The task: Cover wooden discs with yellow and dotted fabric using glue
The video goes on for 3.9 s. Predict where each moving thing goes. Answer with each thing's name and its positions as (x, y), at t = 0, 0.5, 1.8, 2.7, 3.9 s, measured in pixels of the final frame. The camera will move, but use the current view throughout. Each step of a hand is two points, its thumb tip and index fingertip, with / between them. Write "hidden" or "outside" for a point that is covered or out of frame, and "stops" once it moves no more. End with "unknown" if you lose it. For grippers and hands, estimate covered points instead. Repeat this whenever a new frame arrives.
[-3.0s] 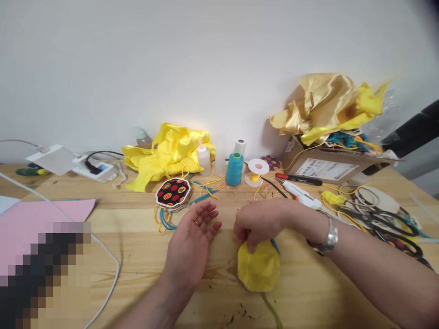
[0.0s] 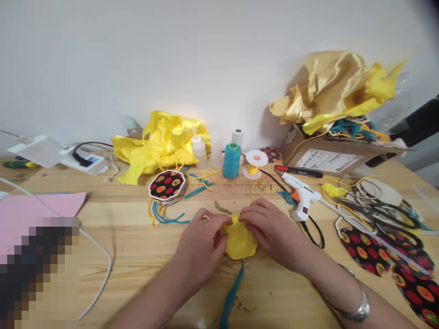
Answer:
left hand: (220, 233)/(232, 223) (226, 232)/(236, 227) (223, 226)/(220, 250) (223, 225)/(222, 247) (224, 216)/(230, 228)
right hand: (249, 222)/(239, 224) (249, 226)/(239, 228) (347, 199)/(352, 214) (386, 192)/(386, 205) unknown

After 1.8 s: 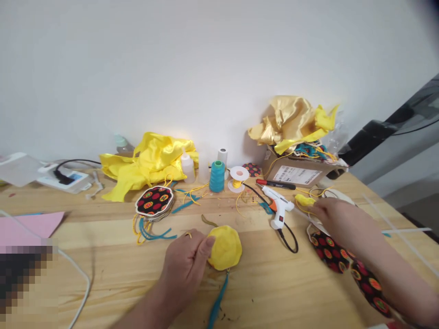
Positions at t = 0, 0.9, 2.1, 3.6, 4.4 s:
scalloped wooden outline frame: (336, 198) (336, 201) hidden (207, 212) (199, 213)
left hand: (209, 237)/(206, 260) (208, 236)/(208, 257) (209, 228)/(216, 239) (196, 218)/(197, 218) (190, 218)/(193, 219)
right hand: (312, 207)/(317, 220) (340, 201)/(343, 211) unknown

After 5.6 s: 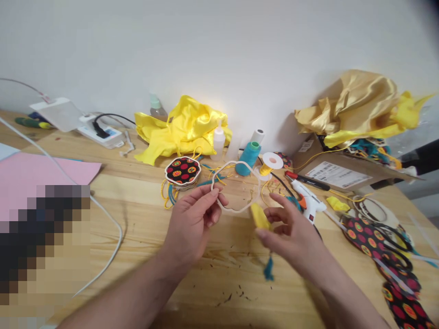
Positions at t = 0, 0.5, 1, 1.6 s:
yellow fabric-covered disc with teal tassel: (260, 219) (239, 228) (238, 228) (248, 229)
scalloped wooden outline frame: (236, 186) (234, 186) (241, 195) (267, 218)
left hand: (221, 190)/(223, 191) (221, 191)/(222, 191) (227, 195)/(230, 198) (249, 212)/(251, 214)
right hand: (258, 226)/(267, 195) (232, 236)/(251, 202) (230, 246)/(252, 209) (287, 225)/(282, 236)

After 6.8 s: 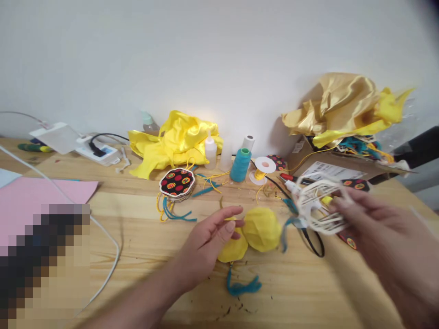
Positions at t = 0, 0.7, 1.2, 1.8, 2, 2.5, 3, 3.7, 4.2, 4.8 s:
yellow fabric-covered disc with bare wooden back: (261, 228) (271, 253) (273, 258) (349, 201) stops
wooden lattice frame: (324, 207) (242, 210) (235, 202) (239, 210) (241, 212) (275, 204) (245, 239) (207, 195) (224, 219) (236, 205)
thin octagonal wooden ring: (320, 207) (231, 208) (226, 201) (230, 208) (232, 210) (224, 199) (247, 217) (248, 198) (245, 195) (245, 195)
left hand: (233, 223)/(241, 211) (229, 212)/(230, 208) (222, 206)/(221, 201) (227, 211)/(227, 208) (229, 212)/(229, 210) (221, 202)/(220, 204) (240, 225)/(246, 226) (203, 192)/(204, 189) (222, 204)/(224, 198) (220, 203)/(221, 198)
right hand: (318, 199)/(312, 191) (271, 224)/(264, 205) (275, 257)/(267, 231) (365, 188)/(376, 193) (307, 203)/(301, 196) (287, 205)/(283, 199) (265, 220)/(262, 217) (261, 196)/(263, 206) (250, 202)/(244, 200) (251, 206)/(253, 211)

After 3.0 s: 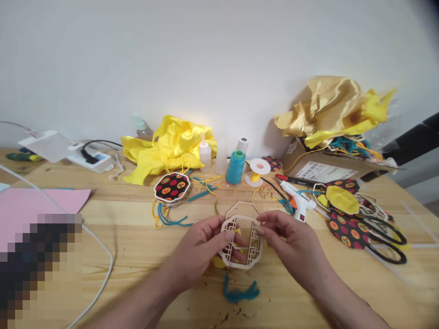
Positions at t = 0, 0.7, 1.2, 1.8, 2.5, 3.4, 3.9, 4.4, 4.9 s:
yellow fabric-covered disc with bare wooden back: (342, 199) (342, 199) (342, 199) (342, 199) (342, 194) (346, 198) (352, 202) (354, 214) (354, 214)
wooden lattice frame: (241, 242) (203, 200) (219, 223) (232, 208) (204, 236) (209, 234) (211, 231) (211, 227) (212, 227)
thin octagonal wooden ring: (243, 219) (244, 200) (241, 198) stops
left hand: (236, 228)/(242, 229) (198, 196)/(199, 193) (217, 207)/(219, 202) (216, 206)/(217, 201) (204, 215)/(207, 219) (205, 212)/(210, 215) (205, 211)/(208, 217) (205, 209)/(209, 212) (206, 209)/(210, 211)
right hand: (261, 222)/(258, 219) (257, 198)/(260, 208) (245, 205)/(240, 202) (247, 209)/(249, 213) (306, 200)/(313, 215) (346, 165)/(342, 168) (402, 204)/(397, 202) (300, 203)/(309, 224) (300, 205)/(309, 224)

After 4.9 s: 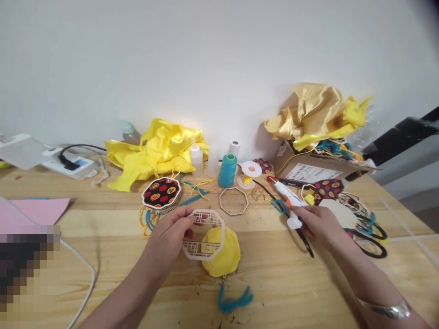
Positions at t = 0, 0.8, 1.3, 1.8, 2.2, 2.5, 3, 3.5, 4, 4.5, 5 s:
wooden lattice frame: (203, 234) (207, 239) (196, 216) (190, 202) (187, 200) (189, 202) (189, 206) (190, 208) stops
white hot glue gun: (292, 201) (317, 190) (295, 200) (259, 217) (257, 225) (254, 228) (248, 234) stops
left hand: (197, 215)/(202, 217) (198, 223)/(204, 219) (182, 202)/(183, 201) (168, 196)/(177, 188) (176, 201)/(177, 183) (173, 202)/(177, 189) (173, 205)/(178, 197) (175, 205)/(179, 197) stops
right hand: (291, 206)/(299, 225) (312, 199)/(309, 202) (307, 216)/(298, 215) (258, 230)/(249, 225) (252, 239)/(261, 239) (248, 241)/(261, 241) (242, 247)/(262, 252) (241, 249)/(261, 252) (241, 248)/(259, 251) (241, 248)/(260, 252) (243, 244)/(263, 249)

